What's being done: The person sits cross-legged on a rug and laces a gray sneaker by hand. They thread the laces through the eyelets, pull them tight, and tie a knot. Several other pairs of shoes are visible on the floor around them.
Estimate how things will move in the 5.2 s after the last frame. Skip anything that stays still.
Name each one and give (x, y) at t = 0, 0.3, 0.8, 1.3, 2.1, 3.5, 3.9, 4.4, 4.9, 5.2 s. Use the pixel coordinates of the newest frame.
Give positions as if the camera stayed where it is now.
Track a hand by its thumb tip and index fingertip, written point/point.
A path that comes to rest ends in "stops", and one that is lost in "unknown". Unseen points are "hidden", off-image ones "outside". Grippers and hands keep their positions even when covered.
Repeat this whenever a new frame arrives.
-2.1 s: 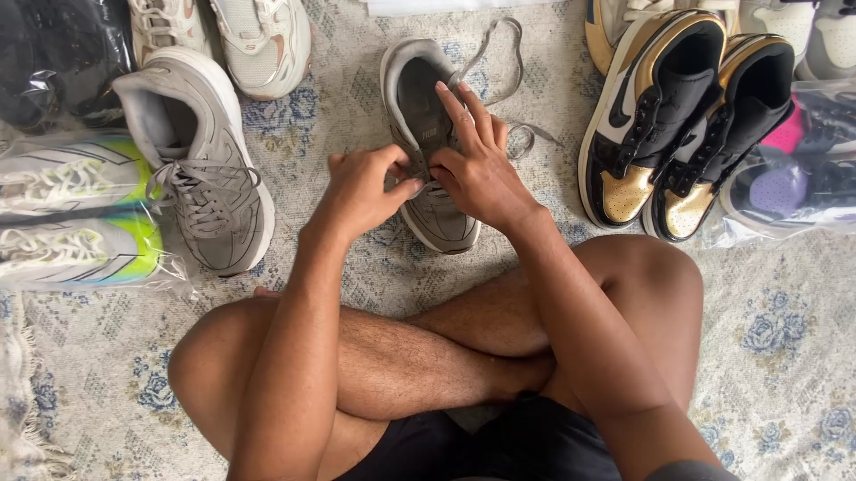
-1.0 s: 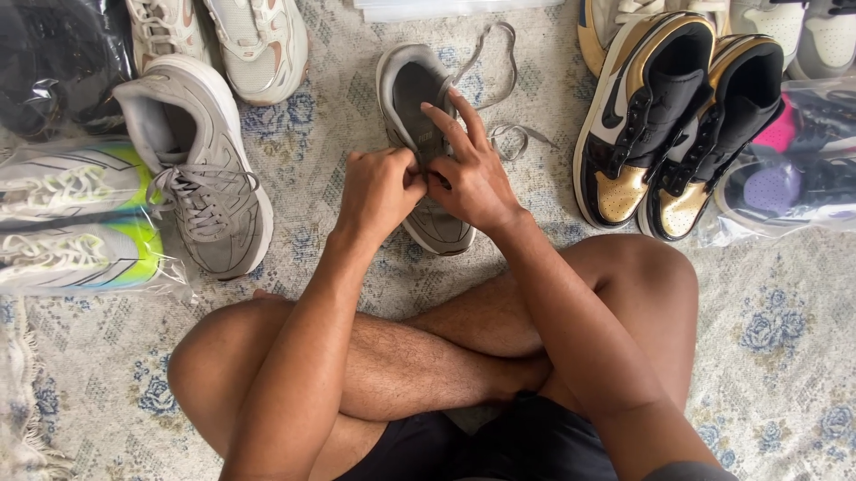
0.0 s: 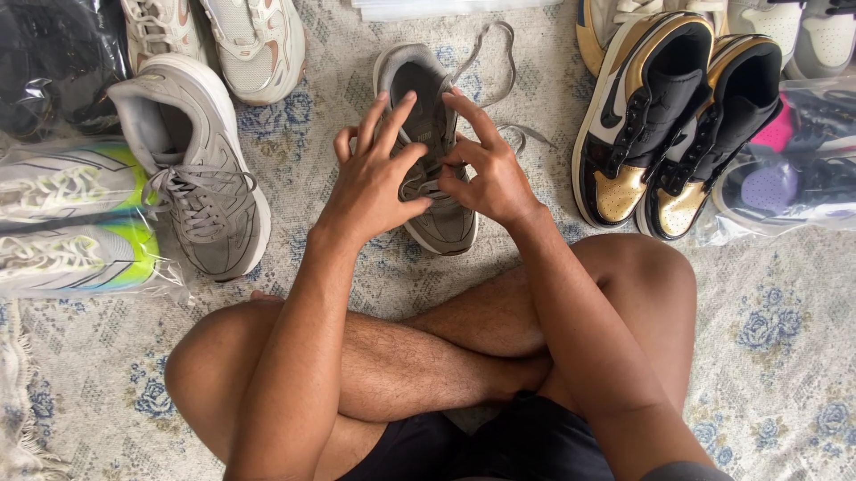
left hand: (422, 200)/(419, 157) (419, 191)/(417, 159) (414, 185)/(413, 164) (415, 173)/(416, 165) (423, 191)/(415, 173) (435, 186)/(421, 170) (427, 174)/(421, 168) (433, 175)/(425, 167) (435, 188)/(429, 169) (434, 175)/(430, 167)
right hand: (447, 175)/(454, 175) (463, 162)/(463, 159) (434, 172)/(431, 160) (440, 173)/(436, 172) (454, 166)/(465, 170) (455, 161)/(463, 167) (456, 173)/(462, 170) (454, 163)/(459, 163) (454, 159)/(459, 159) (455, 167)/(466, 166)

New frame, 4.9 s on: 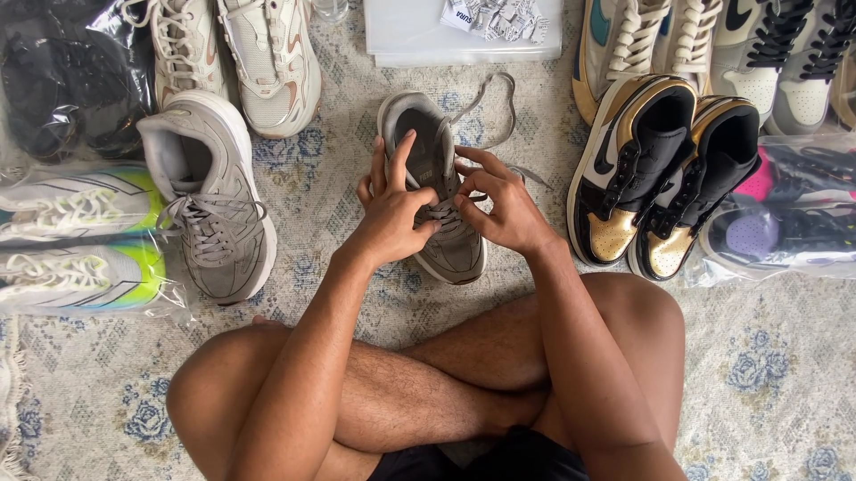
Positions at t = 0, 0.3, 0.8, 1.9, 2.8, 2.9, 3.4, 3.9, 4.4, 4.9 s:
left hand: (438, 225)/(433, 207) (438, 213)/(434, 206) (410, 205)/(401, 231) (429, 224)/(431, 194) (431, 231)/(433, 201) (430, 232)/(433, 201) (425, 222)/(435, 197) (423, 214)/(443, 195) (421, 216)/(436, 192) (430, 218)/(432, 201)
right hand: (459, 201)/(464, 201) (460, 209)/(470, 208) (381, 277)/(394, 277) (453, 214)/(450, 205) (449, 221)/(452, 214) (451, 219)/(450, 216) (449, 215)/(449, 213) stops

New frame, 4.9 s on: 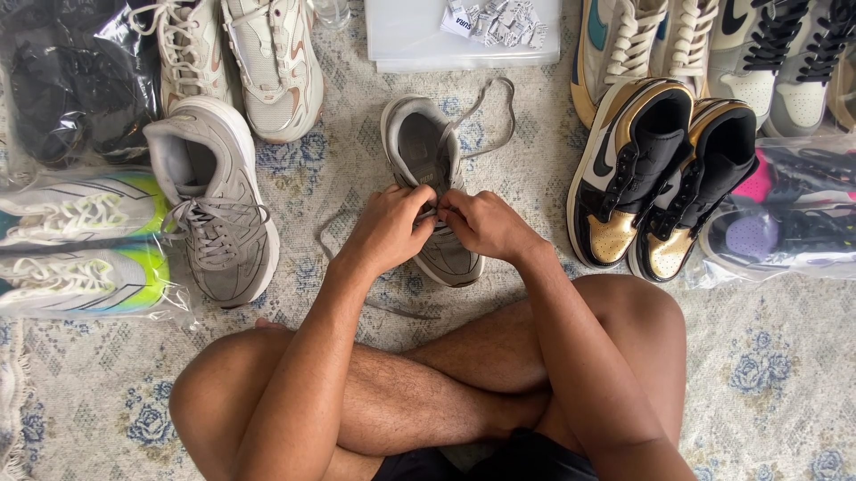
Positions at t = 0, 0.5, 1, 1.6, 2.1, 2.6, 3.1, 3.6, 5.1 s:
gray sneaker: (432, 191) (435, 188) (443, 187) (447, 188) (448, 182) (455, 159) (462, 162) (444, 176) (444, 175)
gray shoelace: (440, 220) (435, 217) (446, 217) (455, 212) stops
left hand: (432, 221)/(434, 205) (433, 224)/(431, 200) (443, 230)/(443, 196) (445, 200)/(404, 142) (460, 206)/(415, 148) (450, 196)/(415, 128) (456, 197)/(414, 130) (456, 185)/(409, 127) (450, 209)/(411, 138)
right hand: (447, 214)/(445, 214) (442, 213)/(441, 209) (458, 215)/(459, 210) (465, 181)/(499, 167) (454, 180)/(480, 160) (464, 186)/(490, 143) (496, 170)/(490, 143) (472, 178)/(479, 145) (454, 189)/(483, 144)

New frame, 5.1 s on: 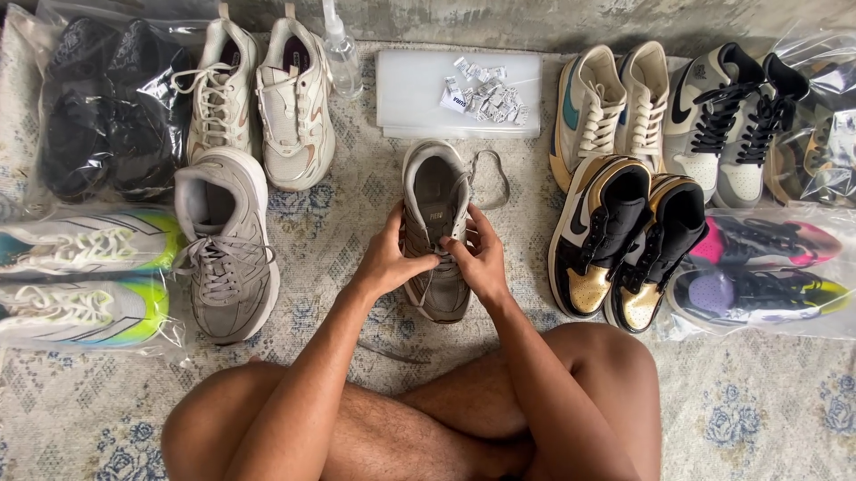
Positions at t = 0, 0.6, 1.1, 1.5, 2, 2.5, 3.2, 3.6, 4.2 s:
clear spray bottle: (342, 60) (342, 60) (342, 60) (342, 60) (335, 55) (355, 84) stops
right hand: (444, 243)/(468, 206) (440, 240)/(465, 212) (452, 202)/(478, 175) (397, 86)/(412, 65) (336, 17)/(345, 24) (354, 61)/(360, 61) (368, 66)/(346, 61) (388, 77)/(366, 34) (480, 226)/(485, 226)

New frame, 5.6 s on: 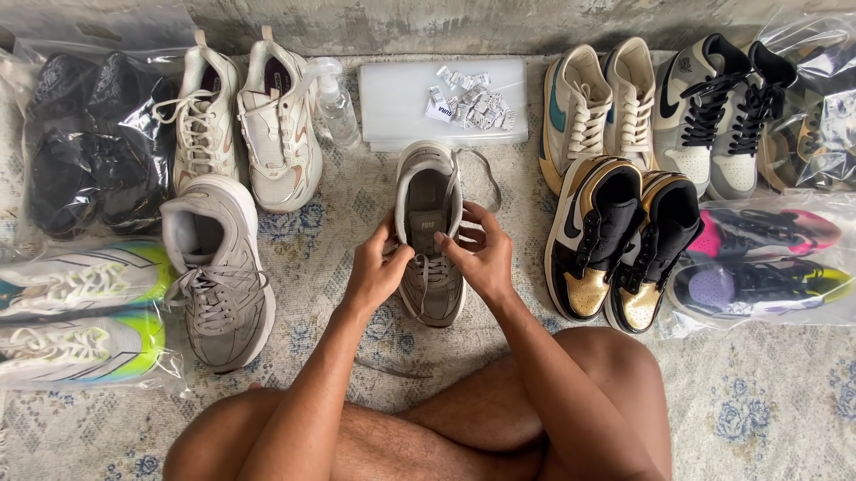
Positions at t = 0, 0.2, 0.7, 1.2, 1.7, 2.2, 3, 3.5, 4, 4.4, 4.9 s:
gray sneaker: (429, 234) (428, 236) (432, 234) (432, 254) (424, 265) stops
gray shoelace: (433, 270) (433, 270) (433, 270) (433, 270) (433, 270) (438, 285) (444, 279) (446, 290) (439, 291) stops
left hand: (413, 248)/(398, 209) (397, 243)/(392, 211) (425, 244)/(396, 200) (423, 239)/(400, 196) (422, 236)/(419, 232) (441, 239)/(442, 235) (445, 290)/(421, 292) (432, 294)/(428, 292) (390, 303)/(389, 303) (414, 305)/(411, 299) (428, 290)/(413, 297)
right hand: (437, 238)/(463, 204) (438, 230)/(457, 199) (436, 244)/(462, 193) (442, 258)/(456, 200) (425, 277)/(433, 216) (429, 269)/(426, 212) (470, 235)/(466, 250) (487, 248)/(479, 260) (475, 258)/(494, 264) (443, 277)/(457, 280) (450, 286)/(459, 290)

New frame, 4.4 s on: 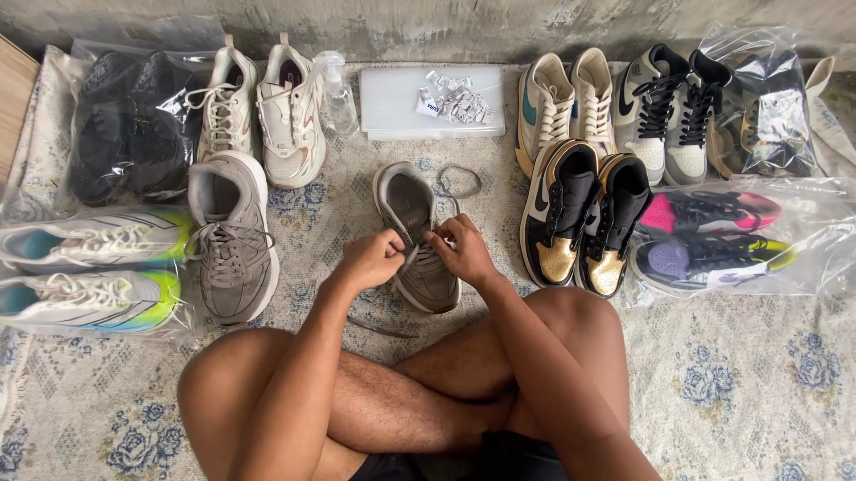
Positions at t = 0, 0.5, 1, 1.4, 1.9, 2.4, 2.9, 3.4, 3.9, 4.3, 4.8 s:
gray shoelace: (424, 254) (424, 253) (423, 243) (419, 236) (421, 221) (417, 222) (414, 221) (409, 195) (410, 202) (415, 228) (416, 234)
left hand: (404, 260)/(402, 258) (417, 252)/(404, 259) (407, 248)/(404, 252) (406, 243)/(406, 241) (410, 232)/(415, 233) (404, 235)/(409, 238) (394, 236)/(395, 240) (396, 210)/(397, 224) (378, 199)/(379, 210) (399, 232)/(385, 222) (391, 247)/(387, 254)
right hand: (429, 235)/(442, 241) (435, 242)/(443, 248) (442, 235)/(444, 242) (436, 233)/(439, 236) (444, 215)/(441, 225) (440, 228)/(440, 235) (440, 220)/(443, 231) (455, 199)/(455, 221) (447, 206)/(459, 225) (440, 238)/(457, 238) (442, 240)/(447, 243)

